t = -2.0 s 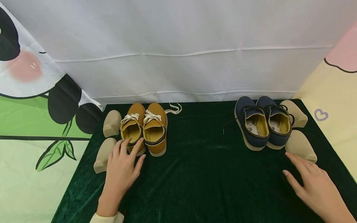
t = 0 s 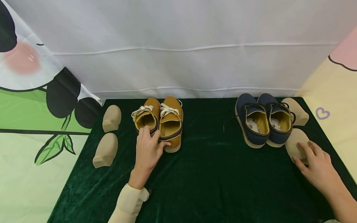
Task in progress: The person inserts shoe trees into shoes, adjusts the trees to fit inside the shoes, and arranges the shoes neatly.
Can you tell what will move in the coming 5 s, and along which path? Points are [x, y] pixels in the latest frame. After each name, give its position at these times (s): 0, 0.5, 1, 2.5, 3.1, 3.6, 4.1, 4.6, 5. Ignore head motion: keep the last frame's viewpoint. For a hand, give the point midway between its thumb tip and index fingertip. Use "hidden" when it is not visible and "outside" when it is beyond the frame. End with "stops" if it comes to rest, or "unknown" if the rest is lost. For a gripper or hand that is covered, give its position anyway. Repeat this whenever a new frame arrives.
mustard yellow shoe with white laces: [147, 119] [155, 122] [156, 123] stops
mustard yellow shoe with white laces: [171, 123] [178, 126] [178, 127] [173, 129] stops
beige shoe tree: [297, 143] [297, 143] [298, 144] [303, 145] [304, 141] [295, 138] [277, 136] [261, 136] [252, 137]
left hand: [161, 141] [169, 144] [170, 145] [151, 129] [143, 122] [146, 121] stops
right hand: [289, 150] [290, 148] [291, 149] [299, 152] [301, 148] [290, 144] [273, 142] [256, 142] [248, 143]

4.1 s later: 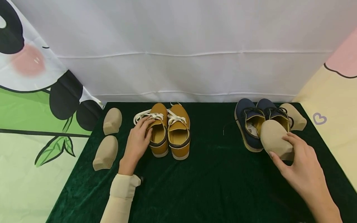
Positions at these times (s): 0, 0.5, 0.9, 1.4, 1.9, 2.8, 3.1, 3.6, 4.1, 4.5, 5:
beige shoe tree: [276, 139] [261, 138] [253, 139] [237, 140] [228, 139] [216, 143] [209, 141] [195, 142] [174, 144] [164, 143] [159, 141]
right hand: [272, 145] [256, 145] [248, 146] [233, 148] [225, 149] [216, 153] [209, 150] [195, 148] [173, 149] [162, 146] [156, 140]

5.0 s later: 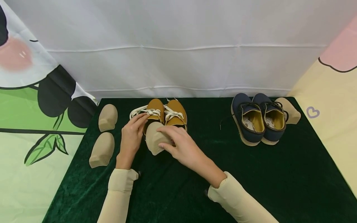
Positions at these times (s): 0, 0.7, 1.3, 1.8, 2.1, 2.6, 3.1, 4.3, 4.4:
beige shoe tree: [157, 138] [152, 135] [150, 134] [150, 132] [151, 131] [151, 128] [151, 127] stops
left hand: [144, 118] [143, 118] [142, 118] [142, 119] [142, 119] [142, 119] [142, 119] [150, 124] [150, 124]
right hand: [153, 137] [147, 134] [146, 130] [146, 128] [147, 126] [147, 124] [147, 123] [149, 139] [149, 140]

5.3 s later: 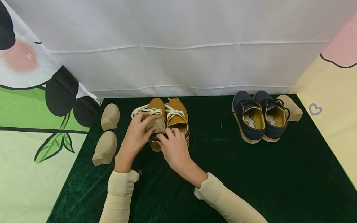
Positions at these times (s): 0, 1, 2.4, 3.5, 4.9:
left hand: [153, 123] [151, 120] [152, 117] [151, 115] [149, 117]

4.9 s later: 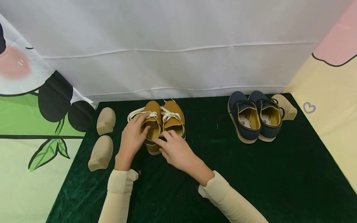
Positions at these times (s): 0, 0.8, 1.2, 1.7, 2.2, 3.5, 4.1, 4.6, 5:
beige shoe tree: [101, 153] [101, 153] [101, 153] [101, 153] [105, 148] [104, 148] [110, 142] [122, 138] [130, 137]
left hand: [145, 120] [126, 133] [117, 140] [102, 147] [99, 152] [94, 157] [99, 153] [113, 150] [120, 149]
right hand: [151, 145] [154, 144] [155, 143] [163, 132] [175, 122] stops

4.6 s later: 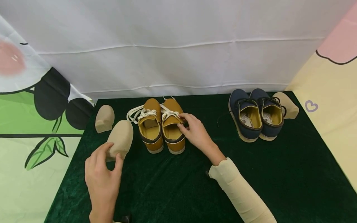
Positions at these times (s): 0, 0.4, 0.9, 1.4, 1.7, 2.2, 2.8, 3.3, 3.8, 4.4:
mustard yellow shoe with white laces: [173, 126] [173, 126] [173, 126] [173, 126] [173, 126] [173, 126] [174, 119] stops
beige shoe tree: [119, 140] [127, 140] [140, 140] [153, 141] [158, 142] [165, 144] [170, 141] [172, 139] [175, 136] [176, 134]
left hand: [111, 149] [118, 149] [131, 148] [144, 149] [150, 149] [159, 149] [165, 144] [168, 139] [171, 135] [172, 132]

